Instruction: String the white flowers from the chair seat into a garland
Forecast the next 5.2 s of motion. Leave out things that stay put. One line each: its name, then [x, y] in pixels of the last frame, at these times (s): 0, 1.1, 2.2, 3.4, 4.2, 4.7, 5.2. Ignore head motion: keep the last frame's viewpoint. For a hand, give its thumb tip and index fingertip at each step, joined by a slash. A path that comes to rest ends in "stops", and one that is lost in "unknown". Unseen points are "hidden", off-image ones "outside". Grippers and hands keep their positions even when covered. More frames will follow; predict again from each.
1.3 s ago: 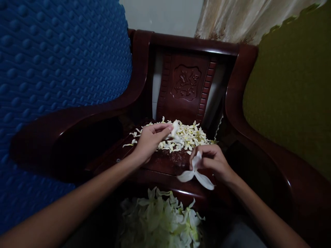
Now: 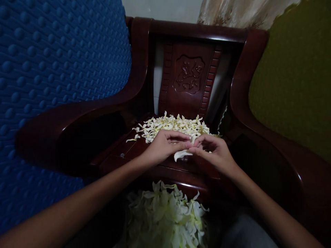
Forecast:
white flower with broad petals: [186, 151] [190, 148] [190, 154] [195, 162] [205, 173] [205, 166] [217, 184]
left hand: [193, 146]/[192, 140] [193, 145]/[195, 141] [196, 145]/[184, 144] [193, 144]/[179, 142] [195, 141]/[175, 145] [196, 146]/[193, 144] [180, 133]/[176, 131]
right hand: [190, 150]/[193, 149] [190, 152]/[193, 150] [195, 145]/[191, 143] [192, 148]/[188, 138] [189, 155]/[188, 144] [194, 149]/[195, 143] [194, 180]/[190, 176]

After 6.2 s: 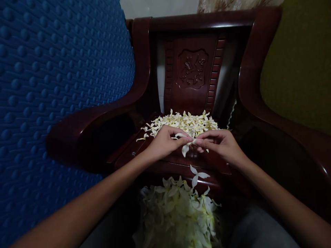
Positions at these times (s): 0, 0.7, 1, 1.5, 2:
white flower with narrow petals: [186, 145] [186, 145] [187, 140] [172, 164] [172, 164]
left hand: [194, 139]/[192, 142] [199, 134]/[188, 143] [194, 126]/[186, 137] [186, 120]/[178, 130] [200, 135]/[187, 143]
right hand: [198, 143]/[196, 141] [198, 140]/[200, 139] [204, 134]/[205, 136] [189, 158]/[191, 158] [194, 146]/[199, 143]

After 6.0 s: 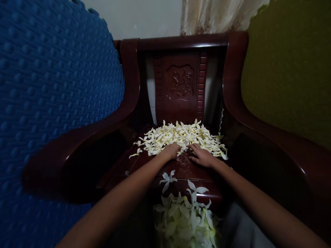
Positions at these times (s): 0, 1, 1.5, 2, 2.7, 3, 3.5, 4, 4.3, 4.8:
left hand: [178, 161]/[181, 153] [195, 136]/[190, 136] [191, 137]/[191, 137] [187, 128]/[189, 127] [194, 140]/[199, 135] [194, 142]/[195, 141] [196, 142]/[196, 144] [197, 143]/[196, 146] [204, 142]/[200, 147] [197, 149]/[198, 153]
right hand: [190, 158]/[186, 147] [193, 141]/[188, 144] [184, 151]/[193, 159] [189, 144]/[189, 151] [193, 138]/[195, 135] [195, 140]/[196, 137] [196, 142]/[196, 140] [198, 138]/[197, 140] [201, 136]/[200, 141] [198, 143]/[196, 146]

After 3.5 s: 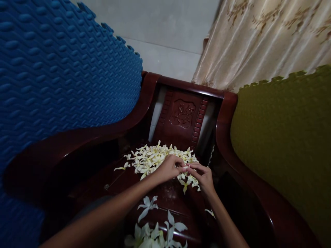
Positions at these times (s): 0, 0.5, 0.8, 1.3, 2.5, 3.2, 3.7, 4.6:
white star-shaped flower: hidden hidden hidden [179, 183] [189, 169] [179, 184] [190, 205] [190, 205]
left hand: [188, 170]/[187, 172] [188, 171]/[187, 174] [194, 172]/[190, 176] [187, 177]/[187, 181] [190, 166]/[186, 172] [188, 171]/[180, 180] [191, 174]/[187, 172] [186, 169]/[186, 169]
right hand: [187, 170]/[187, 168] [190, 167]/[188, 169] [192, 166]/[191, 170] [189, 171]/[187, 174] [190, 171]/[188, 165] [208, 159]/[206, 155] [189, 171]/[187, 166] [200, 162]/[200, 158]

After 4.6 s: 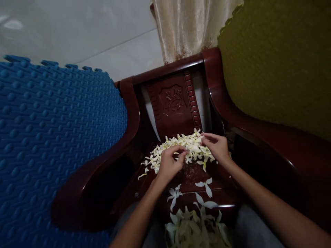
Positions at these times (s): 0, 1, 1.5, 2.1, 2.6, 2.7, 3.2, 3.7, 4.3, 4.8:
left hand: [186, 153]/[187, 153] [190, 154]/[188, 154] [183, 148]/[183, 152] [192, 154]/[191, 154] [189, 150]/[190, 155] [189, 150]/[190, 155] [189, 150]/[190, 154] [186, 148]/[186, 152] [185, 152]/[185, 161] [193, 154]/[190, 155]
right hand: [200, 138]/[201, 134] [191, 155]/[188, 149] [192, 148]/[193, 144] [191, 153]/[188, 148] [190, 152]/[187, 146] [190, 151]/[187, 146] [190, 150]/[188, 146] [190, 149]/[189, 146] [208, 132]/[209, 131] [191, 157]/[189, 153]

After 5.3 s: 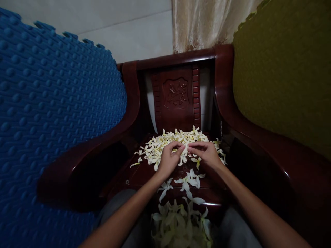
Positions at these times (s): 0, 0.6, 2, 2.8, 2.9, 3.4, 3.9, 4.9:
left hand: [186, 145]/[187, 149] [184, 145]/[185, 148] [193, 154]/[191, 158] [190, 149]/[189, 154] [190, 148]/[189, 152] [188, 148]/[186, 156] [185, 147]/[184, 152] [181, 146]/[181, 154]
right hand: [189, 150]/[188, 146] [188, 150]/[188, 146] [211, 132]/[208, 131] [190, 145]/[188, 145] [190, 145]/[188, 145] [189, 147]/[188, 146] [187, 150]/[187, 145] [201, 138]/[202, 135]

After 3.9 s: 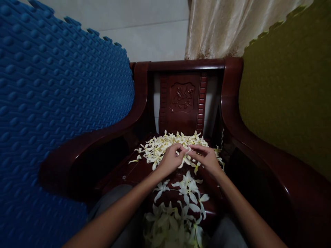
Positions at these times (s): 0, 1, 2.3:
right hand: [189, 154]/[189, 148] [203, 143]/[204, 140] [191, 152]/[188, 148]

